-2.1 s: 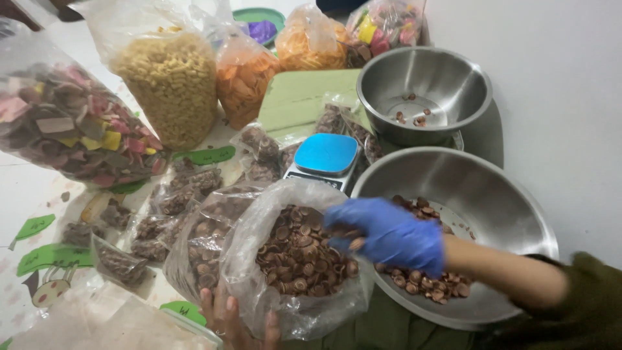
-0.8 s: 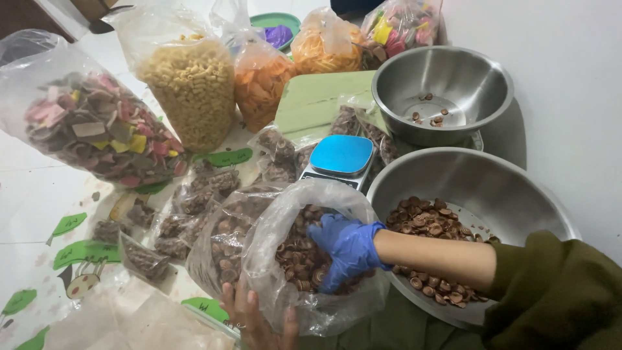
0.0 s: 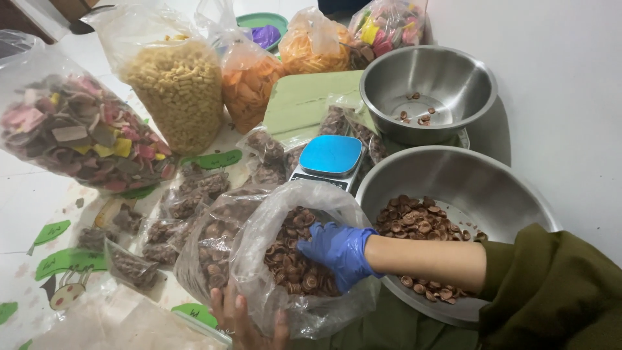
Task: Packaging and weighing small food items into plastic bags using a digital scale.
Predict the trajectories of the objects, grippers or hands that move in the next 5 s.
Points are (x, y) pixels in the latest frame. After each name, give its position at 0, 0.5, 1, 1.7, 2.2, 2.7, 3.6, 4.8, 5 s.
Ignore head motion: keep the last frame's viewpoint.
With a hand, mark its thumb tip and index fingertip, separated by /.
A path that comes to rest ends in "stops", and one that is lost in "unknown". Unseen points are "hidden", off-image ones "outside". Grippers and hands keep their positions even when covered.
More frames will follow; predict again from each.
handful of brown spiral chips: (313, 261) (309, 251) (336, 243) (414, 251) hidden hidden hidden hidden hidden
left hand: (280, 312)/(240, 300) (279, 310)/(260, 303) (278, 314)/(237, 300) (277, 314)/(239, 301) (279, 316)/(281, 314) (277, 312)/(236, 300) (280, 314)/(273, 312) (280, 315)/(239, 301) (281, 315)/(258, 304)
right hand: (344, 291)/(304, 249) (325, 259)/(306, 250) (334, 255)/(317, 244) (408, 270)/(386, 247) (378, 223)/(365, 218) (257, 258)/(257, 254) (271, 289)/(257, 271) (327, 300)/(277, 251) (324, 285)/(284, 248)

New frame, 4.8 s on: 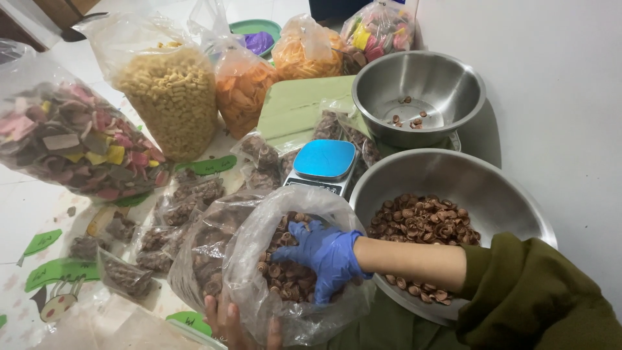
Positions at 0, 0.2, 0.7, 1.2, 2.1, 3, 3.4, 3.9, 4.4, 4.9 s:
handful of brown spiral chips: hidden (297, 260) (296, 253) (300, 253) (403, 216) hidden hidden hidden hidden hidden
handful of brown spiral chips: hidden hidden hidden hidden hidden hidden hidden (283, 269) (280, 265) (333, 246)
left hand: (275, 321)/(233, 308) (276, 321)/(253, 310) (279, 324)/(275, 322) (280, 312)/(274, 318) (272, 305)/(268, 318) (272, 318)/(265, 317) (276, 319)/(232, 308) (275, 319)/(231, 308) (277, 319)/(232, 308) (275, 321)/(266, 321)
right hand: (321, 304)/(271, 256) (318, 290)/(278, 253) (305, 265)/(303, 256) (303, 261)/(292, 260) (396, 230)/(382, 205) (280, 296)/(268, 249) (286, 306)/(258, 249) (298, 286)/(257, 257) (287, 272)/(265, 257) (336, 257)/(313, 252)

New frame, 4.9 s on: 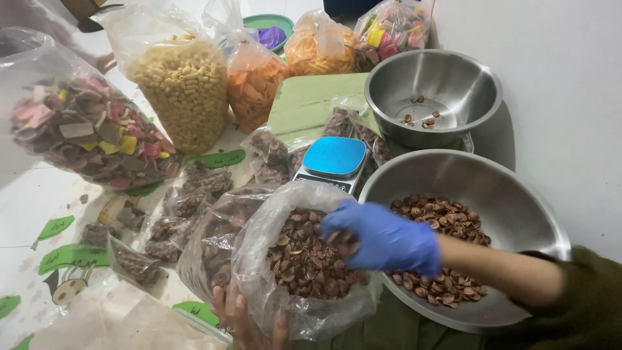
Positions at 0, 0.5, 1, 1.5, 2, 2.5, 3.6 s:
handful of brown spiral chips: (342, 242) (424, 220) hidden hidden hidden hidden hidden
left hand: (282, 314)/(274, 313) (282, 312)/(246, 303) (282, 312)/(242, 302) (280, 312)/(238, 300) (277, 314)/(281, 317) (284, 314)/(242, 300) (282, 314)/(241, 300)
right hand: (345, 253)/(322, 247) (427, 236)/(412, 219) (328, 271)/(314, 264) (270, 274)/(253, 257) (285, 289)/(278, 267) (319, 309)/(269, 264) (308, 264)/(281, 252)

